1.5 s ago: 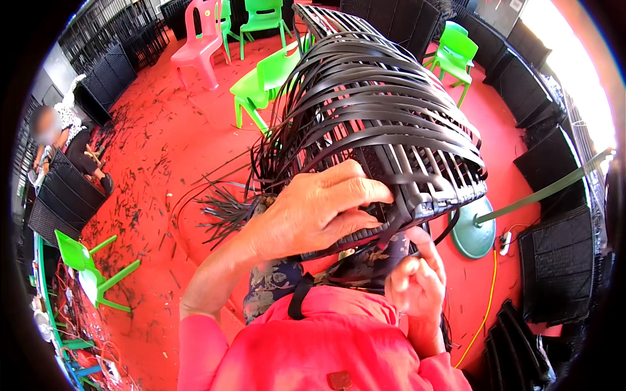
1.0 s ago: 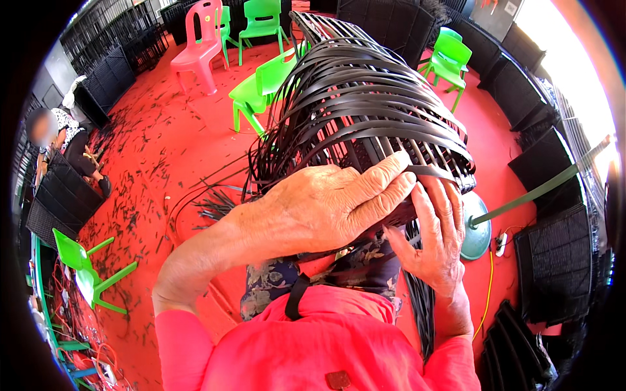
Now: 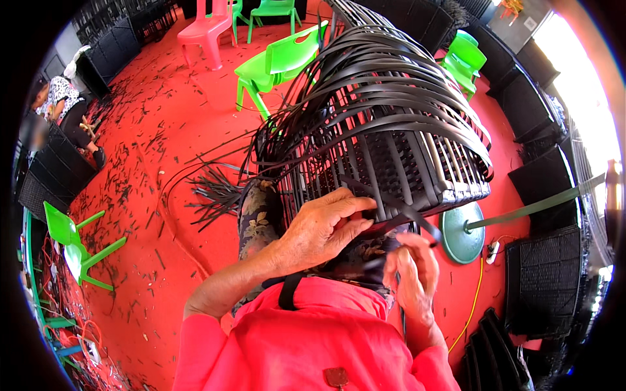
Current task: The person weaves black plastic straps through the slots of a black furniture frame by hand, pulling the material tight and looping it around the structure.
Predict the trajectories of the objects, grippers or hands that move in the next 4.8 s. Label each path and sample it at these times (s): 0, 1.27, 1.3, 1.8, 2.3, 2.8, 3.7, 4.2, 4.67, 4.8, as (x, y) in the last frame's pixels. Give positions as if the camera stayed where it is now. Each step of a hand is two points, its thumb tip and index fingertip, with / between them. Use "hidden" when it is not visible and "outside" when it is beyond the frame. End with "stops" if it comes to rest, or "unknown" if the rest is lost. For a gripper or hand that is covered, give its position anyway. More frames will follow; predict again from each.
black woven furniture frame: (381, 137) (383, 136) (382, 134) (369, 132) (353, 139) (351, 146) (354, 151) (360, 154) (380, 156) (377, 155)
black plastic weaving strap: (413, 215) (400, 227) (400, 226) (397, 216) (388, 220) (394, 222) (422, 229) (409, 230) (406, 234) (406, 236)
left hand: (363, 223)/(371, 206) (353, 201)/(368, 197) (353, 201)/(367, 198) (356, 211)/(373, 202) (350, 212)/(367, 211) (356, 222)/(377, 218) (394, 269)/(408, 245) (374, 239)/(380, 232) (311, 222)/(312, 222) (307, 229)/(308, 229)
right hand: (400, 255)/(398, 234) (420, 263)/(389, 222) (421, 263)/(389, 221) (411, 266)/(389, 218) (412, 262)/(387, 223) (426, 240)/(392, 209) (440, 201)/(465, 167) (455, 198)/(481, 160) (489, 176)/(500, 145) (489, 175)/(501, 146)

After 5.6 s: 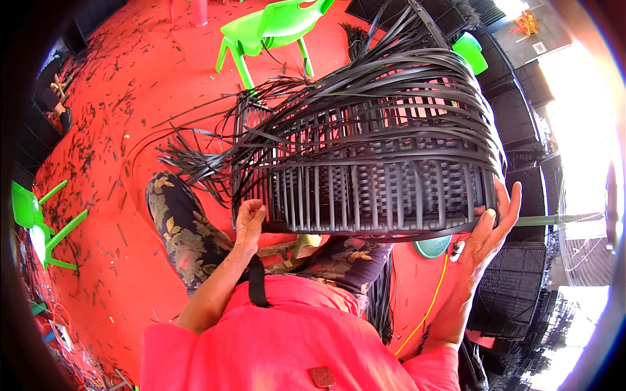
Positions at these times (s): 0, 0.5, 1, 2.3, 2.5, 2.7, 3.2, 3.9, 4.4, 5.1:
black woven furniture frame: (367, 152) (360, 157) (360, 181) (326, 217) (324, 214) (318, 212) (314, 213) (310, 218) (315, 221) (316, 216)
black plastic weaving strap: (391, 239) (390, 251) (388, 272) (359, 299) (357, 295) (350, 295) (345, 294) (345, 297) (365, 298) (364, 299)
left hand: (263, 205)/(260, 201) (343, 241)/(350, 207) (317, 252)/(323, 234) (306, 249)/(302, 238) (319, 228)/(305, 231) (314, 222)/(302, 227) (315, 219)/(304, 225) (311, 208)/(303, 216) (316, 215)/(306, 221) (317, 218)/(309, 224)
right hand: (490, 207)/(517, 182) (479, 222)/(512, 195) (444, 272)/(476, 237) (364, 276)/(376, 270) (367, 270)/(380, 271) (371, 265)/(383, 269) (368, 274)/(384, 275) (369, 274)/(389, 280) (426, 230)/(413, 218) (366, 258)/(358, 251)

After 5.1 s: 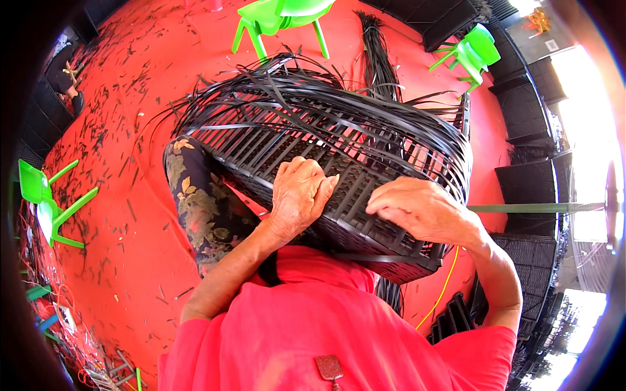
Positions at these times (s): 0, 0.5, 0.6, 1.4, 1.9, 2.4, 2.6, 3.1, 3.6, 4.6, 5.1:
black plastic weaving strap: (381, 258) (376, 259) (375, 260) (384, 261) (383, 262) (386, 258) (386, 257) (395, 259) (396, 257) (395, 251) (402, 247)
left hand: (334, 176)/(324, 183) (333, 175)/(320, 189) (331, 174)/(319, 188) (335, 181)/(323, 189) (339, 182)/(324, 191) (335, 175)/(324, 182) (335, 175)/(325, 182) (336, 175)/(328, 184) (337, 174)/(329, 185) (351, 227)/(352, 218) (352, 255)/(362, 224)
right hand: (383, 212)/(376, 207) (367, 218)/(385, 219) (370, 220)/(387, 223) (361, 200)/(366, 200) (348, 216)/(367, 209) (357, 207)/(374, 209) (363, 211)/(379, 211) (360, 212)/(378, 215) (371, 212)/(392, 213) (368, 195)/(384, 201) (366, 194)/(382, 200)

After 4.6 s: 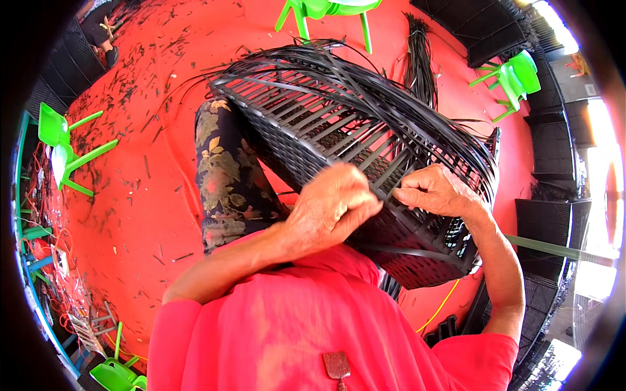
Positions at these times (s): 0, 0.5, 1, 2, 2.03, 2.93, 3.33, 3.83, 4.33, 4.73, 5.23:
black woven furniture frame: (367, 161) (367, 167) (374, 170) (377, 166) (378, 168) (388, 170) (389, 172) (391, 172) (377, 153) (363, 145) (388, 159)
left hand: (373, 218)/(375, 209) (367, 249)/(382, 219) (366, 248)/(378, 215) (363, 237)/(376, 226) (363, 238)/(376, 225) (368, 266)/(379, 216) (367, 266)/(375, 211) (366, 243)/(375, 213) (368, 243)/(379, 211) (369, 222)/(379, 204) (363, 217)/(375, 213)
right hand: (395, 189)/(409, 200) (394, 187)/(406, 198) (395, 193)/(402, 192) (401, 210)/(411, 207) (401, 209)/(410, 207) (398, 206)/(401, 200) (398, 206)/(400, 197) (399, 204)/(408, 200) (397, 201)/(406, 198) (394, 194)/(402, 192) (395, 196)/(402, 195)

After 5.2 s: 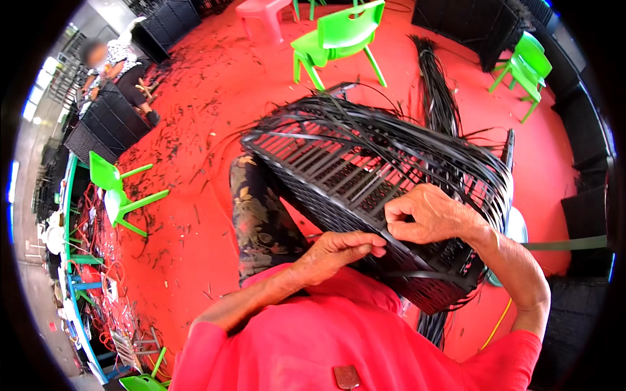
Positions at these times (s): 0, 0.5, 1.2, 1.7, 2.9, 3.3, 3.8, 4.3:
black woven furniture frame: (386, 191) (379, 184) (370, 178) (371, 181) (363, 188) stops
black plastic weaving strap: (425, 275) (427, 283) (409, 279) (396, 277) (389, 274) (382, 273) (384, 274) (397, 275)
left hand: (368, 247)/(383, 243) (373, 256)/(388, 254) (381, 209)/(367, 207) (381, 197)/(366, 206) (393, 193)/(379, 199) (393, 192)/(382, 196) (395, 192)/(384, 195) (387, 193)/(375, 201)
right hand: (395, 225)/(404, 223) (401, 233)/(410, 230) (392, 226)/(411, 229) (403, 228)/(422, 231) (409, 244)/(410, 235) (405, 247)/(403, 232) (411, 248)/(404, 226) (424, 218)/(419, 206)

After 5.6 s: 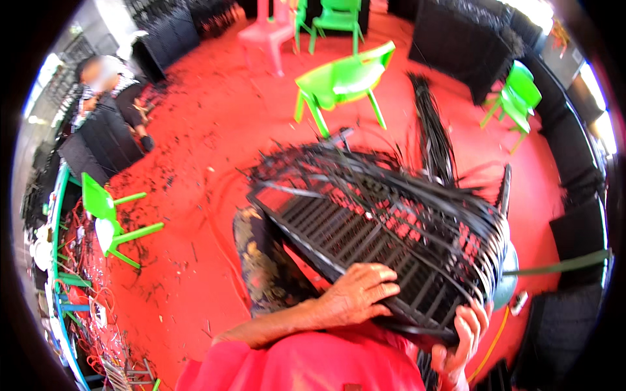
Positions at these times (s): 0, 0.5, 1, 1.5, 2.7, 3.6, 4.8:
black woven furniture frame: (386, 244) (383, 237) (400, 229) (418, 214) (430, 202) (427, 193) (436, 208)
black plastic weaving strap: (421, 330) (415, 323) (434, 295) (444, 282) (457, 227) (463, 224) (455, 232)
left hand: (386, 311)/(397, 285) (386, 302)/(388, 279) (389, 279)/(395, 255) (397, 266)/(403, 239) (420, 195)/(434, 183) (439, 179)/(439, 186) (428, 218)/(436, 191)
right hand: (436, 345)/(458, 314) (427, 335)/(469, 312) (452, 305)/(493, 271) (471, 288)/(512, 244) (528, 194)/(545, 155) (529, 201)/(545, 159) (525, 208)/(545, 171)

